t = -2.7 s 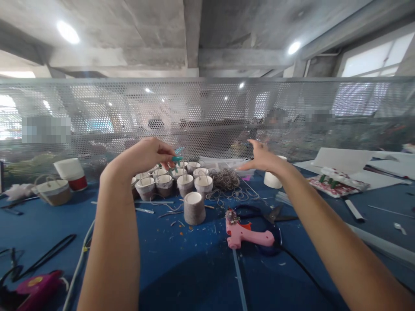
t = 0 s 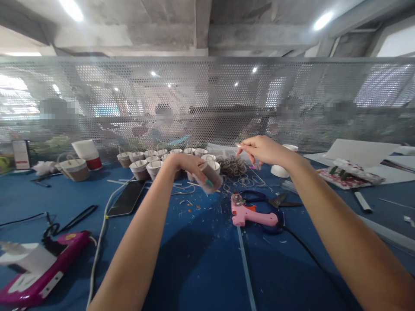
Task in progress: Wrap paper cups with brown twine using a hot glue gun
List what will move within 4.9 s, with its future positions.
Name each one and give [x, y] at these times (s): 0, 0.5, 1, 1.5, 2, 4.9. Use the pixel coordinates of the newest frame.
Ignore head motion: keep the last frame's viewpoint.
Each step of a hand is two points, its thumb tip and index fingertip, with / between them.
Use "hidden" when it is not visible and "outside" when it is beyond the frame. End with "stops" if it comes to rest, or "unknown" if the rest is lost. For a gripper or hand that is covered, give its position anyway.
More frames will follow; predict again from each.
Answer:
twine-wrapped paper cup: [211, 179] [217, 141] [215, 160] [210, 180] [205, 190] [205, 191]
left hand: [204, 183]/[207, 177] [217, 158]/[222, 141] [218, 169]/[225, 140] [204, 187]/[221, 173] [195, 194]/[220, 180] unknown
right hand: [238, 147]/[237, 156] [224, 143]/[229, 149] [219, 161]/[219, 167] [226, 151]/[232, 157] [231, 142]/[235, 157] unknown

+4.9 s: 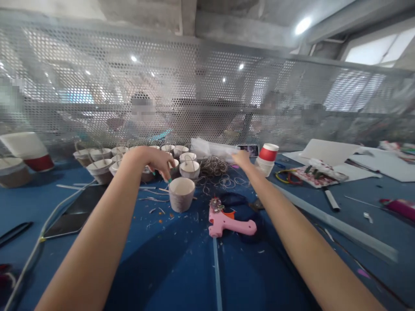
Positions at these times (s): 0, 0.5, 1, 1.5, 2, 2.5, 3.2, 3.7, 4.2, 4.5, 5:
pink hot glue gun: [228, 223] [228, 223] [228, 223] [228, 223] [228, 225] [246, 213] [294, 213] [307, 225] [341, 255] stops
sheer white pleated ribbon: [327, 219] [327, 219] [329, 217] [209, 221] [77, 167] [60, 158] [137, 178] [183, 185] [191, 169] [180, 150] [187, 154]

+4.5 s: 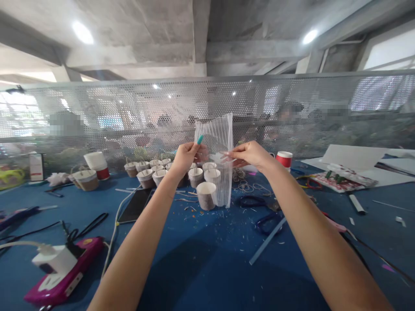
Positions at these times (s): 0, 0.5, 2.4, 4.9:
sheer white pleated ribbon: [215, 158] [220, 160] [169, 134] [174, 148]
blue-handled scissors: [267, 210] [267, 210] [258, 208] hidden
left hand: [201, 140]/[205, 148] [217, 155]/[211, 147] [197, 145]/[191, 127] [203, 158]/[200, 148]
right hand: [223, 154]/[224, 155] [223, 149]/[225, 153] [251, 201]/[256, 205] unknown

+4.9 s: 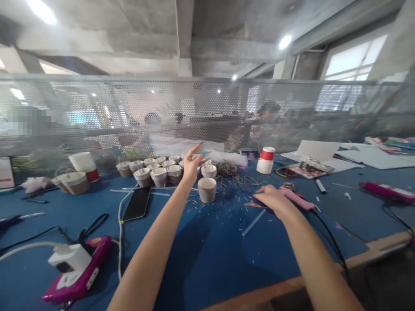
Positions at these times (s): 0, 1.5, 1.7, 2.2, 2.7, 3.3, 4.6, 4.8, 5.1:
sheer white pleated ribbon: [180, 146] [184, 139] [184, 143] [185, 143] [188, 140] [187, 137] [202, 143] stops
blue-handled scissors: hidden [236, 173] [238, 174] [240, 175] [242, 186] [241, 191] stops
left hand: [204, 155]/[200, 146] [201, 153]/[196, 146] [203, 153]/[197, 145] [202, 152]/[202, 147] [209, 154]/[203, 148] [207, 152]/[203, 141] [215, 165]/[217, 150] stops

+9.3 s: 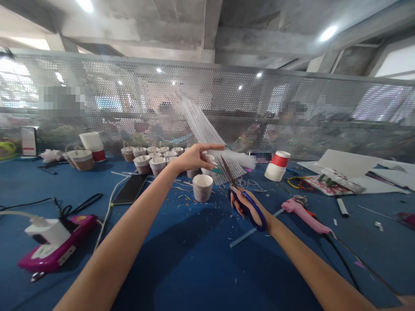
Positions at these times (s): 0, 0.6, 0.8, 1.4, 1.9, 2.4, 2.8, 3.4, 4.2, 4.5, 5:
sheer white pleated ribbon: [208, 138] [208, 138] [207, 138] [207, 137] [206, 136] [205, 135] [207, 137] [216, 144] [215, 144] stops

